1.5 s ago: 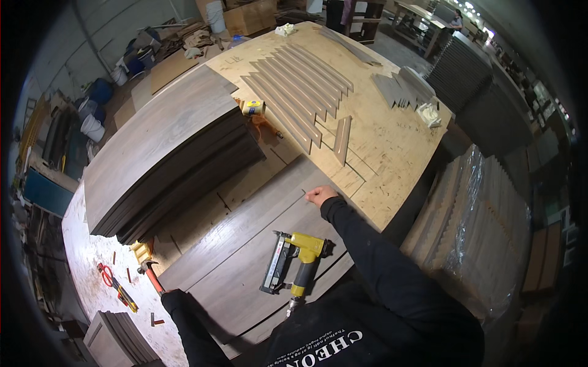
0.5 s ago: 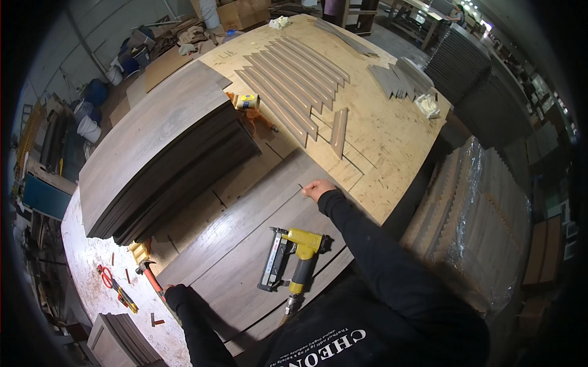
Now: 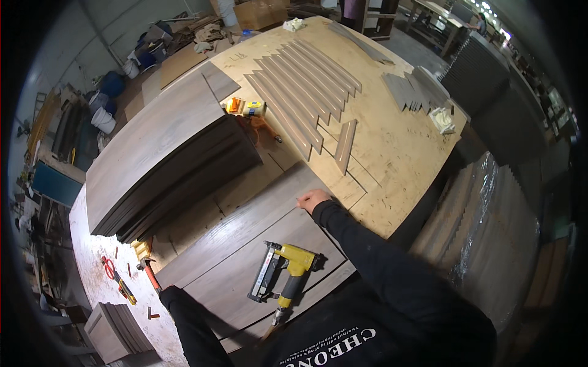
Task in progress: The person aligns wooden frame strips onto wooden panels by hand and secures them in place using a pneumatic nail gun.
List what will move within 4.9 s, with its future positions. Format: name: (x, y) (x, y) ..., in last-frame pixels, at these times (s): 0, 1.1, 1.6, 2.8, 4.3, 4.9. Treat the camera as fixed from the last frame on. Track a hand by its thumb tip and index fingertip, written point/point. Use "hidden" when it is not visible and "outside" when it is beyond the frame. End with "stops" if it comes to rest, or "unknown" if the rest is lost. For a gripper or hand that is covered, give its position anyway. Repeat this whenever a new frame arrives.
yellow pneumatic nail gun: (288, 266) (288, 266) (288, 266) (275, 263) (282, 222) (271, 217)
grey framed wooden door panel: (254, 264) (255, 266) (254, 269) (261, 277) stops
left hand: (166, 276)/(167, 282) (170, 281)/(172, 289) (173, 282)/(177, 286) (281, 286)/(263, 267) (282, 243)/(273, 235) (272, 235)/(261, 229)
right hand: (298, 204)/(302, 202) (299, 206)/(293, 198) (299, 207)/(294, 201) (291, 209)/(289, 201) stops

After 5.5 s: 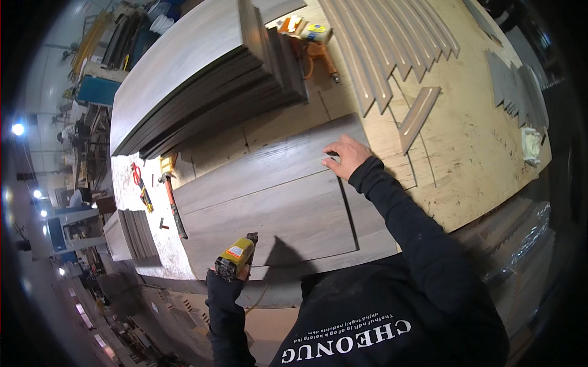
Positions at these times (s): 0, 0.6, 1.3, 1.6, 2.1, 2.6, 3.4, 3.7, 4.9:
yellow pneumatic nail gun: (236, 257) (212, 211) (231, 195) (229, 196) (153, 223) (194, 209) (192, 212) (191, 213) (181, 222)
left hand: (247, 267)/(239, 259) (215, 225)/(211, 214) (232, 209)/(228, 195) (230, 212)/(226, 200) (162, 232)/(159, 224) (196, 220)/(193, 213) unknown
right hand: (325, 162)/(326, 155) (270, 174)/(278, 175) (280, 165)/(283, 165) (280, 166)/(285, 164) (284, 162)/(289, 162) (286, 163)/(289, 164) (287, 164)/(290, 164) (287, 164)/(291, 164) (208, 208)/(215, 198)

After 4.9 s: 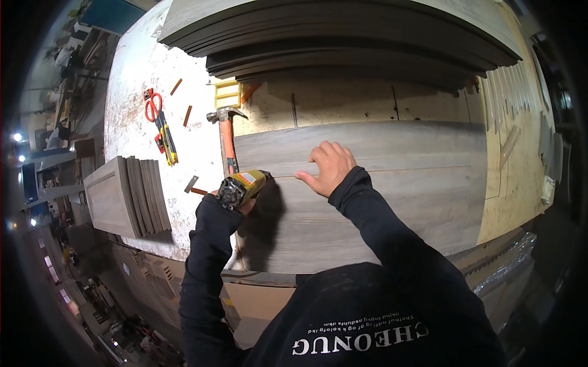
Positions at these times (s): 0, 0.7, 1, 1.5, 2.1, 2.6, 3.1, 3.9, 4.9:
yellow pneumatic nail gun: (243, 188) (238, 188) (237, 187) (233, 207) (198, 230) (240, 213) (242, 203) (240, 201) (238, 185)
left hand: (250, 205)/(237, 188) (247, 201)/(236, 189) (247, 202)/(236, 191) (244, 220)/(231, 211) (208, 235)/(194, 226) (251, 226)/(233, 212) (254, 217)/(238, 204) (249, 215)/(238, 199) (242, 202)/(232, 187)
right hand: (302, 173)/(317, 162) (301, 173)/(315, 162) (300, 174)/(315, 161) (299, 173)/(314, 161) (319, 173)/(324, 157) (317, 183)/(325, 157) (315, 185)/(323, 159) stops

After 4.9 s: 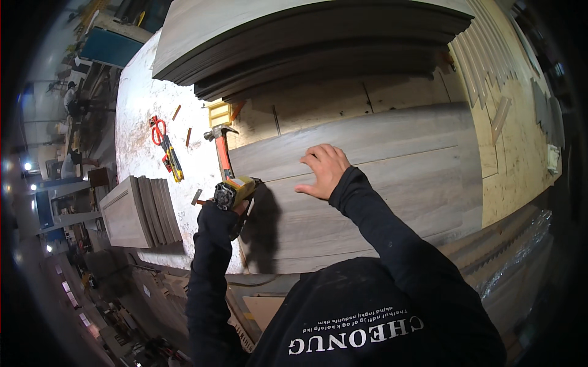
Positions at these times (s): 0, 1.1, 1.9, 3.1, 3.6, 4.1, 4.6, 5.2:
yellow pneumatic nail gun: (235, 192) (209, 244) stops
grey framed wooden door panel: (358, 199) (359, 195) (361, 206) (365, 227) (377, 203) (384, 195) (365, 184) (358, 214)
left hand: (240, 207)/(231, 195) (268, 191)/(249, 188) (230, 229)/(225, 221) (244, 244)/(256, 232) (255, 253)/(257, 231) (227, 202)/(232, 197) (207, 213)/(219, 204) (217, 234)/(223, 206)
right hand: (301, 186)/(306, 162) (440, 157)/(459, 152) (515, 169)/(505, 158) (397, 271)/(387, 252) (466, 204)/(474, 187) (504, 184)/(500, 178) (438, 207)/(449, 186) (314, 246)/(283, 237)

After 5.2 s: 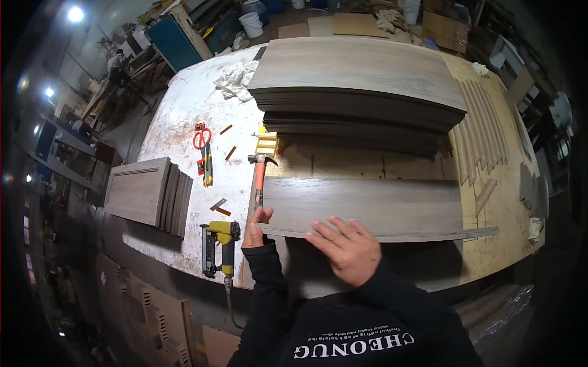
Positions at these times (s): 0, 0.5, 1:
grey framed wooden door panel: (367, 236) (394, 232) (387, 234)
left hand: (248, 226)/(256, 209) (230, 213)/(235, 208) (267, 240)/(262, 232)
right hand: (334, 249)/(315, 233) (480, 232)/(488, 223) (479, 237)/(478, 235)

